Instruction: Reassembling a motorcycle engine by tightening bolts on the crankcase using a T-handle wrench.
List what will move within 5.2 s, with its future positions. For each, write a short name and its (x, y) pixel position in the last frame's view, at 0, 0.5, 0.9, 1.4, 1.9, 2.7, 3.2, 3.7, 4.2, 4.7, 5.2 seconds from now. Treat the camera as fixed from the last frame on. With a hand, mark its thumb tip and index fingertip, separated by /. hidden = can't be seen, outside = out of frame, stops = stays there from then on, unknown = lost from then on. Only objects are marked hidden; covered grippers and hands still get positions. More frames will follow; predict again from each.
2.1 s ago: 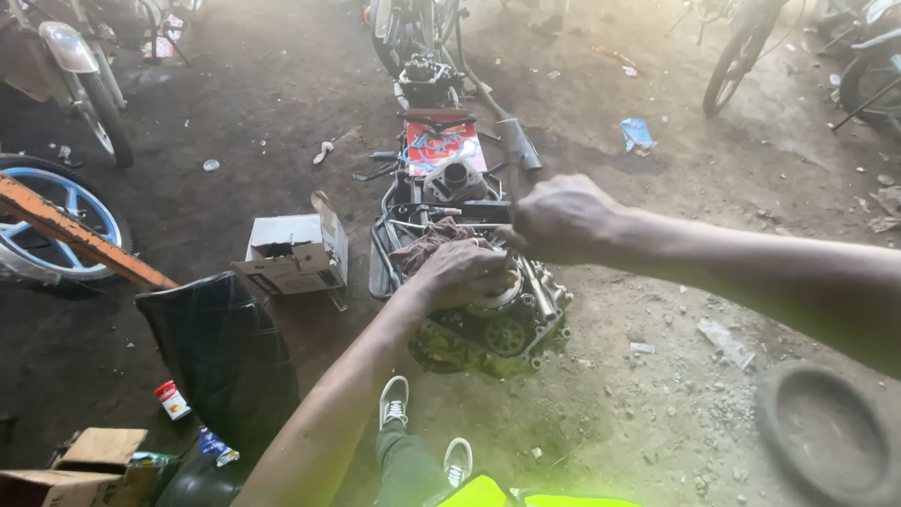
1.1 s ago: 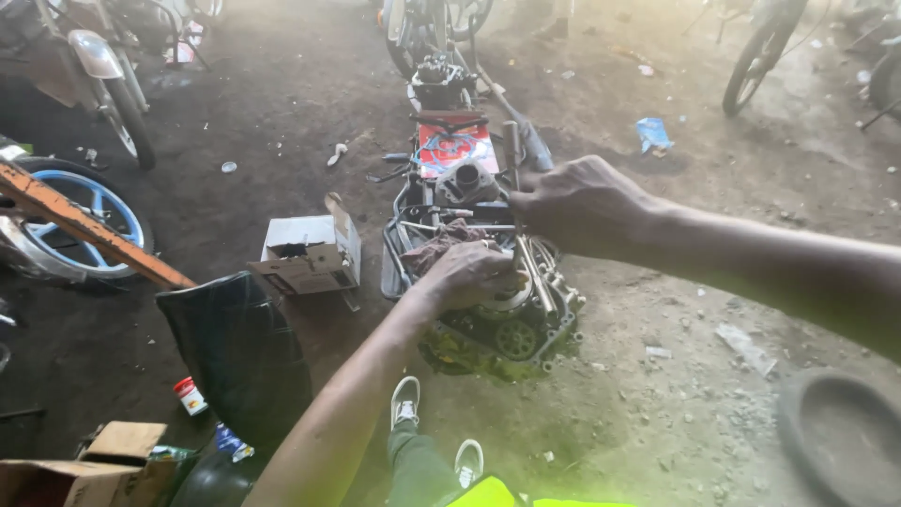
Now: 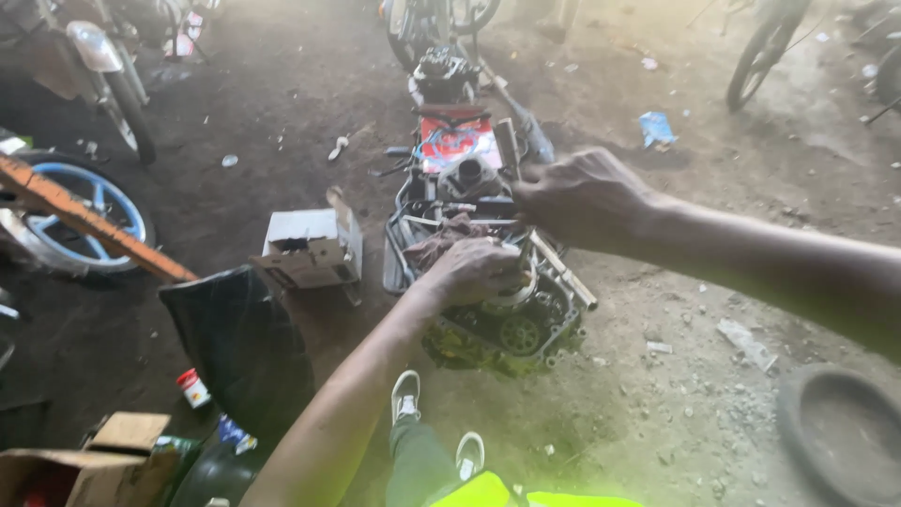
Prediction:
metal T-handle socket wrench: (525, 225) (526, 238) (498, 209) (506, 192) (503, 197) (530, 211) (534, 227) (536, 209) (541, 214) (530, 195) (497, 214)
left hand: (521, 282)/(516, 272) (520, 282)/(513, 268) (498, 247)/(498, 239) (500, 250)/(499, 245) (496, 252)/(494, 248) (520, 250)/(521, 246) (520, 255)/(522, 247) (521, 243)/(520, 249) (537, 243)/(539, 228) (534, 227)/(534, 225) (504, 235)/(519, 245)
right hand: (533, 218)/(534, 207) (512, 231)/(541, 244) (507, 211)/(465, 189) (512, 207)/(504, 202) (526, 180)/(516, 169) (533, 187)/(522, 167) (530, 221)/(570, 224) (543, 218)/(565, 218) (528, 155)/(566, 174) (548, 180)/(589, 212) (462, 207)/(501, 242)

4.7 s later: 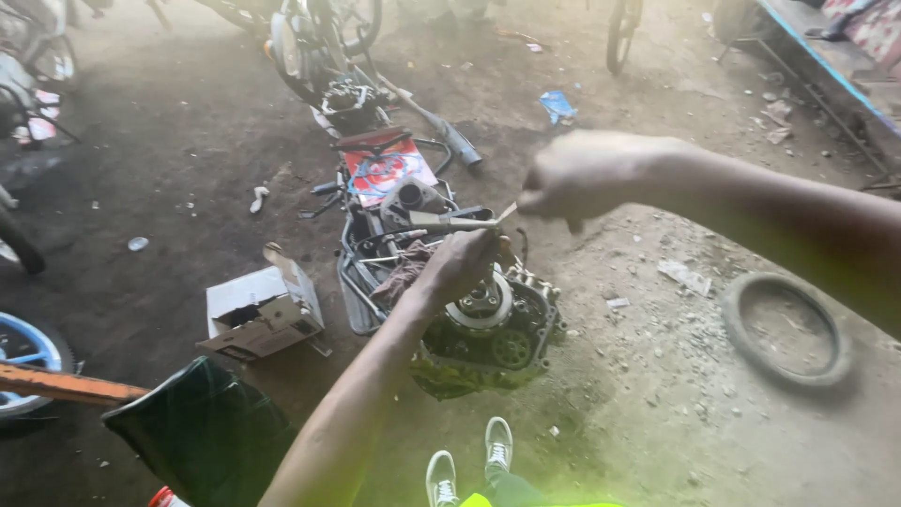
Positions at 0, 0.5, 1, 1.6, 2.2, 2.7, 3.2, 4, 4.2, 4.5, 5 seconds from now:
metal T-handle socket wrench: (494, 223) (469, 249) (485, 230) (498, 236) (469, 254) (477, 258) (471, 262) (483, 260) (476, 261) stops
left hand: (502, 247)/(500, 244) (477, 263)/(491, 266) (490, 269)/(498, 243) (494, 270)/(498, 261) (472, 285)/(470, 282) (471, 296)/(477, 283) (486, 289)/(478, 287) (476, 295)/(480, 288) (474, 294)/(478, 286) (473, 298)/(475, 295) (475, 295)/(484, 284)
right hand: (515, 213)/(558, 230) (446, 261)/(486, 279) (438, 207)/(476, 232) (499, 233)/(523, 227) (495, 269)/(463, 256) (484, 265)/(488, 250) (471, 277)/(499, 258) (500, 254)/(457, 231) (457, 261)/(506, 262) (498, 268)/(459, 241) (489, 269)/(482, 262)

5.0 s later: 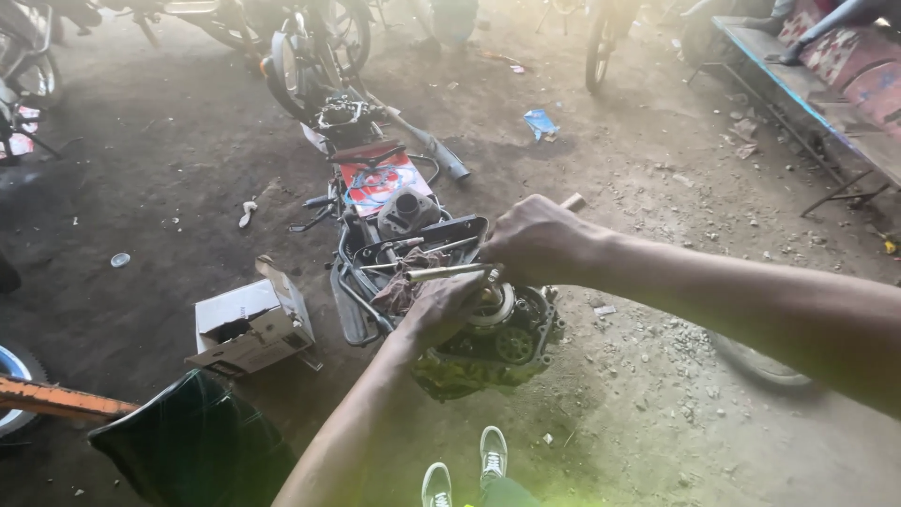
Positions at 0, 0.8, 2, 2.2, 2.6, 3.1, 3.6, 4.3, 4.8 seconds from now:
metal T-handle socket wrench: (489, 265) (477, 254) (500, 266) (490, 266) (515, 258) (520, 257) (521, 264) (528, 266) (505, 253)
left hand: (491, 296)/(498, 285) (493, 296)/(488, 298) (492, 296)/(494, 290) (498, 292)/(503, 292) (510, 289)/(517, 284) (511, 298)/(509, 293) (508, 308)/(507, 296) (515, 283)/(510, 284) (519, 285)/(507, 291)
right hand: (507, 269)/(500, 262) (482, 273)/(514, 267) (518, 269)/(485, 257) (490, 276)/(530, 273) (497, 255)/(532, 271) (563, 262)/(522, 248) (547, 288)/(569, 287) (528, 260)/(574, 282) (520, 249)/(498, 270)

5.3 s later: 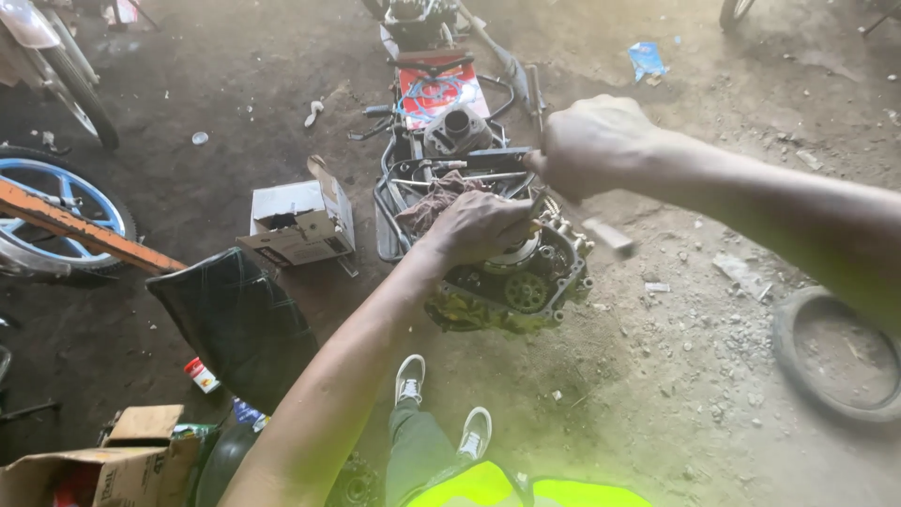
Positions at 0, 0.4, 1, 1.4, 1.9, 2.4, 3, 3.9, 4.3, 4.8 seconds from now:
metal T-handle socket wrench: (543, 176) (531, 183) (527, 192) (538, 192) (534, 173) (463, 158) (484, 190) (495, 172) (488, 184) (499, 183)
left hand: (527, 227)/(525, 220) (529, 230)/(519, 227) (528, 233)/(513, 229) (524, 235)/(520, 230) (520, 234)/(523, 221) (479, 224)/(472, 218) (476, 225)/(473, 223) (487, 220)/(480, 222) (482, 219)/(477, 217) (485, 222)/(485, 222)
right hand: (540, 170)/(568, 181) (547, 188)/(586, 181) (569, 220)/(515, 188) (523, 175)/(564, 188) (532, 180)/(563, 186) (486, 160)/(460, 161) (483, 218)/(481, 161) (511, 180)/(482, 153) (483, 177)/(510, 212) (472, 167)/(517, 190)

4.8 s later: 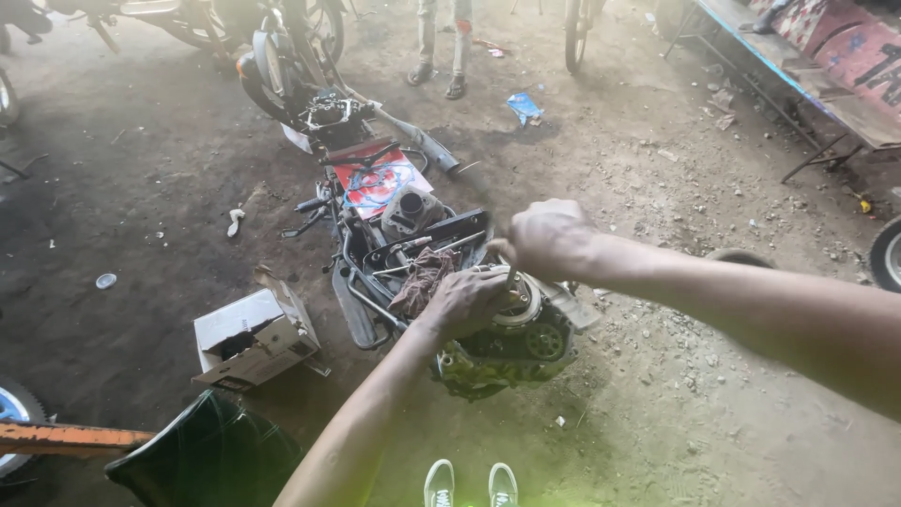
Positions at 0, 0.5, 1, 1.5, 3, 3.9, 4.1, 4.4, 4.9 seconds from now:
metal T-handle socket wrench: (512, 259) (519, 261) (517, 259) (520, 246) (532, 228) (542, 234) (544, 237) (542, 236) (529, 226)
left hand: (508, 294)/(505, 294) (510, 299)/(509, 295) (510, 296)/(505, 295) (503, 287)/(497, 288) (529, 273)/(523, 268) (538, 270)/(534, 269) (532, 273)/(528, 271) (528, 274)/(528, 271) (526, 281)/(526, 267)
right hand: (493, 254)/(532, 262) (519, 274)/(544, 258) (537, 268)/(523, 249) (511, 240)/(542, 265) (522, 217)/(554, 234) (531, 217)/(563, 248) (541, 218)/(558, 216) (534, 224)/(581, 250) (565, 240)/(535, 235)

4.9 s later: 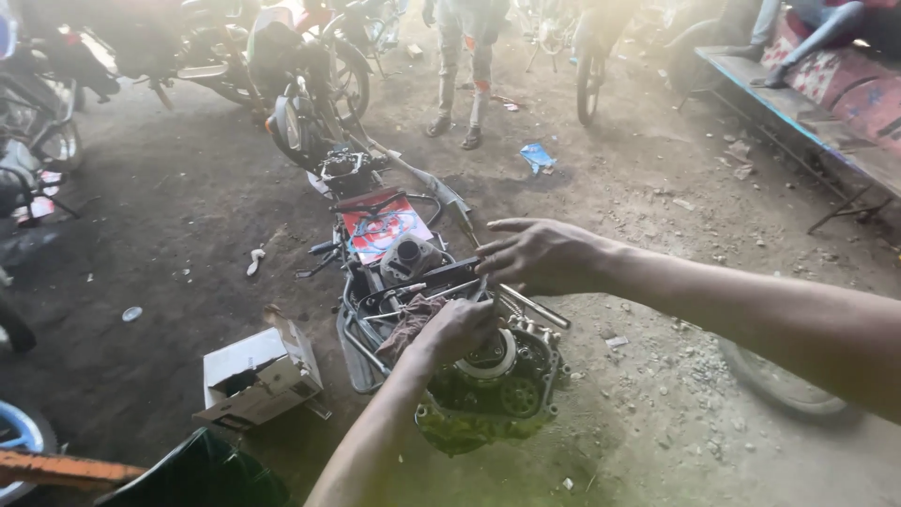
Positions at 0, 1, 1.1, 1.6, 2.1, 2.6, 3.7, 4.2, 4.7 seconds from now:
metal T-handle socket wrench: (493, 279) (484, 310) (493, 297) (506, 286) (500, 272) (512, 282) (506, 293) (518, 313) (509, 338)
left hand: (493, 332)/(494, 318) (479, 296)/(484, 311) (512, 326)/(455, 256) (463, 264)/(483, 274) (553, 231)/(523, 188) (520, 274)/(506, 260) (512, 293)/(512, 292) (515, 314)/(532, 302) (514, 308)/(531, 297)
right hand: (523, 294)/(492, 289) (473, 294)/(489, 294) (477, 282)/(474, 267) (559, 225)/(538, 228) (470, 360)/(491, 298) (510, 338)/(505, 317) (508, 359)/(493, 346) (578, 283)/(584, 248) (429, 318)/(425, 316)

